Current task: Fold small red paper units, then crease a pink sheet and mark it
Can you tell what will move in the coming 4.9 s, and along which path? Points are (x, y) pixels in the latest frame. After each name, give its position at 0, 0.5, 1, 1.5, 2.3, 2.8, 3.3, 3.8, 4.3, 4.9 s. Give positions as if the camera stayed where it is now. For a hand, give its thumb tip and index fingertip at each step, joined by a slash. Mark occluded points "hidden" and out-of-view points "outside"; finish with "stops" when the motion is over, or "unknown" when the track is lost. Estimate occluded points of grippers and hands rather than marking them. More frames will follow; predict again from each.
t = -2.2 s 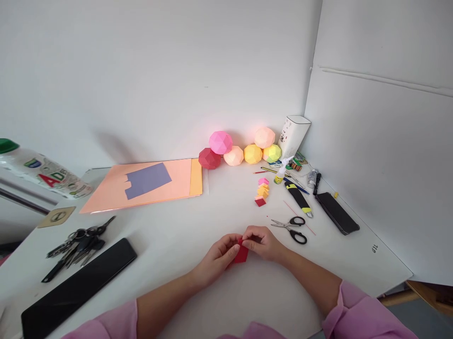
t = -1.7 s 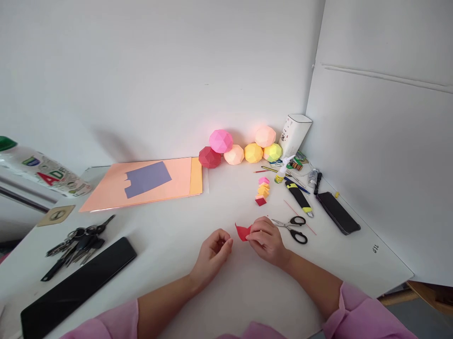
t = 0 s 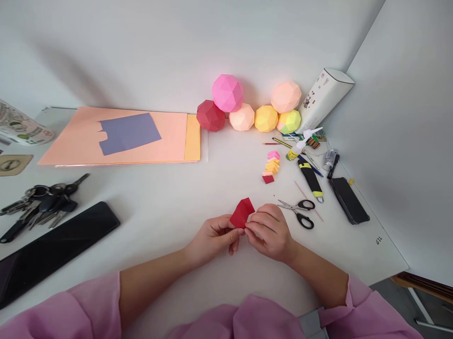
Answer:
right hand: (249, 226)/(246, 229) (249, 227)/(245, 230) (250, 227)/(247, 235) (250, 227)/(248, 234) (249, 227)/(246, 229) (247, 230)/(244, 232) (249, 228)/(247, 236) stops

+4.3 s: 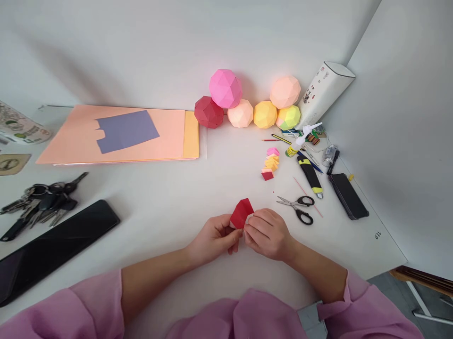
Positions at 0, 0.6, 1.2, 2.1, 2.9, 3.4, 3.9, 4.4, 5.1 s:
left hand: (244, 233)/(242, 237) (243, 232)/(243, 235) (244, 233)/(243, 237) (240, 232)/(242, 235) (242, 226)/(241, 231) (242, 225)/(245, 229) (241, 226)/(242, 230) (239, 224)/(235, 224) (233, 226)/(239, 225)
right hand: (247, 227)/(249, 235) (248, 225)/(248, 232) (251, 227)/(249, 238) (250, 226)/(248, 236) (256, 219)/(259, 212) (249, 218)/(250, 223) (247, 225)/(246, 231) (248, 220)/(249, 228) (243, 226)/(251, 238)

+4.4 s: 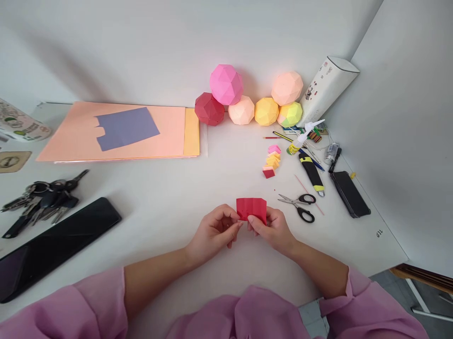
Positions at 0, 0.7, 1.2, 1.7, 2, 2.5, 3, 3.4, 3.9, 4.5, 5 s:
small red paper square: (251, 210) (250, 214) (250, 215) (242, 214) (239, 223) (232, 214) (234, 216) (233, 214) (234, 217) stops
left hand: (241, 222)/(237, 222) (235, 224)/(240, 223) (235, 224)/(238, 226) (244, 227)/(239, 232) (246, 232)/(244, 240) (243, 220)/(233, 235) (242, 223)/(237, 235) (243, 223)/(233, 240) (246, 227)/(235, 238) (243, 227)/(235, 236) (243, 230)/(234, 237)
right hand: (249, 218)/(251, 226) (245, 224)/(252, 236) (244, 226)/(248, 237) (247, 223)/(247, 226) (245, 226)/(256, 231) (250, 223)/(245, 222) (252, 221)/(245, 224) (251, 223)/(245, 225) (252, 225)/(247, 230) (251, 225)/(247, 230) (252, 225)/(248, 234)

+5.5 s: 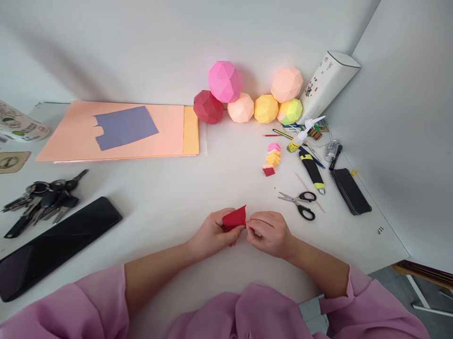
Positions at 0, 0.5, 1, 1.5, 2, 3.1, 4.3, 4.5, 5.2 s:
small red paper square: (235, 218) (232, 217) (234, 220) (235, 222) (235, 223) (236, 222) (234, 222) (237, 219) (242, 212)
left hand: (242, 229)/(236, 234) (240, 228)/(228, 239) (244, 227)/(243, 234) (244, 225)/(242, 232) (243, 223)/(240, 232) (242, 215)/(229, 228) (240, 214)/(232, 225) (239, 210)/(233, 225) (243, 216)/(242, 220)
right hand: (254, 223)/(248, 233) (252, 225)/(246, 228) (248, 227)/(250, 217) (247, 229)/(250, 218) (246, 230)/(248, 221) (253, 227)/(252, 225) (245, 224)/(249, 227) (250, 223)/(250, 222) (249, 218)/(248, 220)

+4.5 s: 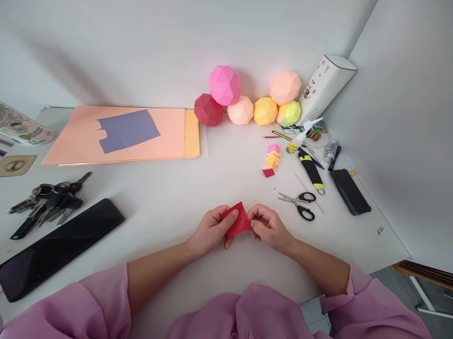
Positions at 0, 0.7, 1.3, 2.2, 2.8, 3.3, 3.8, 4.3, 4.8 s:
small red paper square: (237, 219) (242, 212) (239, 209) (237, 216) (240, 210) (241, 211) (248, 220) (247, 223) (246, 227)
left hand: (239, 210)/(233, 225) (243, 216)/(242, 220) (246, 217)/(241, 219) (244, 221)/(237, 223) (241, 211)/(235, 226) (236, 209)/(238, 224) (245, 219)/(244, 226) (246, 224)/(246, 214) (245, 225)/(249, 214)
right hand: (250, 223)/(250, 222) (249, 218)/(248, 220) (249, 216)/(248, 208) (248, 223)/(250, 204) (252, 217)/(251, 202) (248, 224)/(242, 208) (246, 221)/(245, 219) (244, 224)/(244, 211) (245, 225)/(249, 223)

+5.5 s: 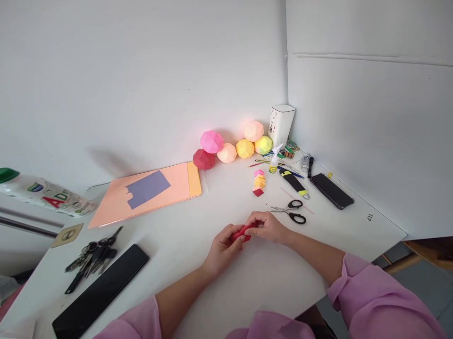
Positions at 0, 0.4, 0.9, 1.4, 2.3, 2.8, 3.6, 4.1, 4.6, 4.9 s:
small red paper square: (243, 233) (243, 235) (244, 235) (245, 237) (247, 234) (246, 235) (248, 238) (249, 238) (247, 238) (249, 244)
left hand: (243, 236)/(247, 229) (243, 235)/(248, 230) (242, 234)/(246, 239) (242, 236)/(248, 241) (243, 234)/(240, 224) (244, 235)/(242, 226) (243, 232)/(241, 233) (241, 230)/(238, 236) (233, 228)/(231, 234) (243, 235)/(240, 239)
right hand: (245, 233)/(247, 230) (244, 231)/(246, 228) (244, 230)/(244, 228) (244, 232)/(245, 231) (245, 232)/(241, 230) (246, 229)/(242, 228) (245, 233)/(241, 235) (245, 233)/(243, 237) (245, 232)/(244, 236) (245, 237)/(244, 241)

